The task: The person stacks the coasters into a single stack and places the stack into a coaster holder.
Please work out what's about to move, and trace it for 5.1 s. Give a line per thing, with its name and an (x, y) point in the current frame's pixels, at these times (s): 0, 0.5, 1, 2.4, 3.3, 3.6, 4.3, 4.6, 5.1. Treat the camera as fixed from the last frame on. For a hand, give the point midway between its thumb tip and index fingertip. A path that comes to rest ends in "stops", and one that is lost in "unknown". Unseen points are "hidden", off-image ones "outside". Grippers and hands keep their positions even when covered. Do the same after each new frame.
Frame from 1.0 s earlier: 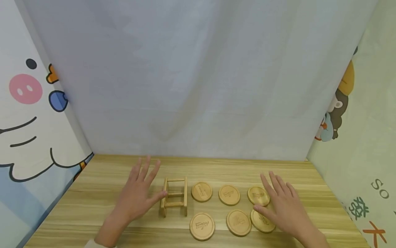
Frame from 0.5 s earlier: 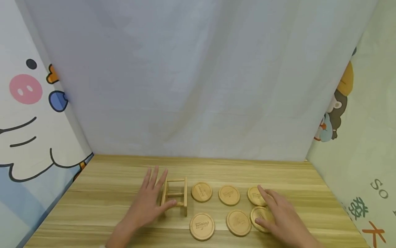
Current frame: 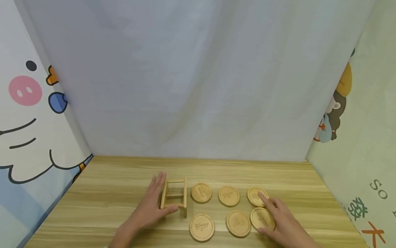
round wooden coaster: (262, 220) (262, 220) (262, 220) (264, 221) (264, 220) (263, 220) (258, 222) (256, 222) (253, 223)
right hand: (251, 206) (250, 211) (249, 211) (250, 211) (251, 210) (250, 209) (245, 210) (243, 210) (241, 211)

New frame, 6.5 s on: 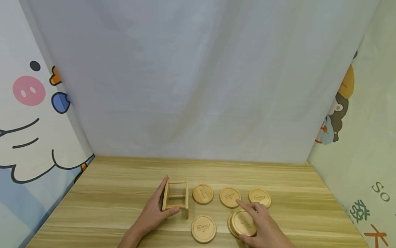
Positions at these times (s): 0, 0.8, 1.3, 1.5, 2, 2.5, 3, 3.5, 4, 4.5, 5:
right hand: (232, 212) (230, 212) (229, 214) (229, 214) (229, 214) (229, 216) (225, 214) (214, 214) (205, 216) (198, 217) (195, 219)

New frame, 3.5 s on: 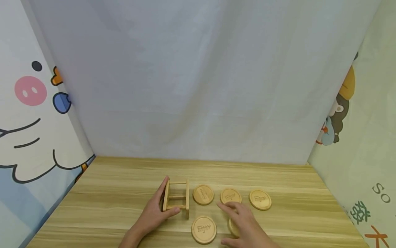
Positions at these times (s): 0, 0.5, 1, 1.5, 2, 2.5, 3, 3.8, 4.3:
round wooden coaster: (204, 229) (204, 229) (204, 229) (204, 229) (204, 229) (205, 230) (205, 229) (220, 220) (228, 219)
right hand: (214, 215) (206, 216) (199, 217) (195, 219) (195, 221) (194, 222) (194, 221) (210, 211) (218, 211)

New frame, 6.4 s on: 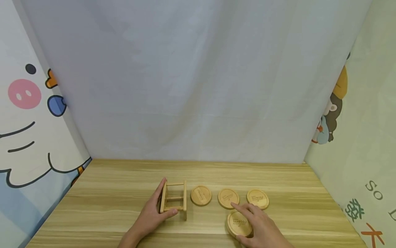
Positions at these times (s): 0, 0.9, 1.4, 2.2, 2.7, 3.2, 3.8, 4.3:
right hand: (229, 213) (230, 209) (239, 195) (245, 193) (246, 192) stops

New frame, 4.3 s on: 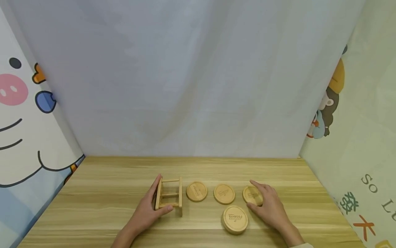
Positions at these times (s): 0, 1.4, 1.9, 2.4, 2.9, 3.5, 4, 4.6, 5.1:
round wooden coaster: (254, 196) (255, 196) (253, 197) (252, 198) (250, 202) (247, 206) (244, 210) (239, 215) (238, 216)
right hand: (244, 188) (243, 187) (240, 189) (239, 191) (237, 193) (233, 199) (231, 206) (227, 210) (224, 211)

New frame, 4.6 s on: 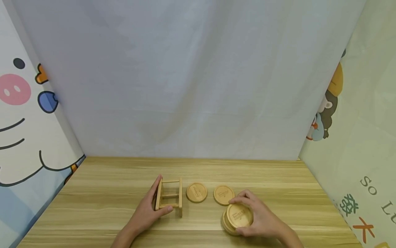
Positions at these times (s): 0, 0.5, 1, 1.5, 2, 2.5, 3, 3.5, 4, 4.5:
right hand: (227, 211) (224, 212) (223, 213) (223, 213) (224, 214) (224, 211) (225, 196) (222, 188) (217, 186) (216, 187)

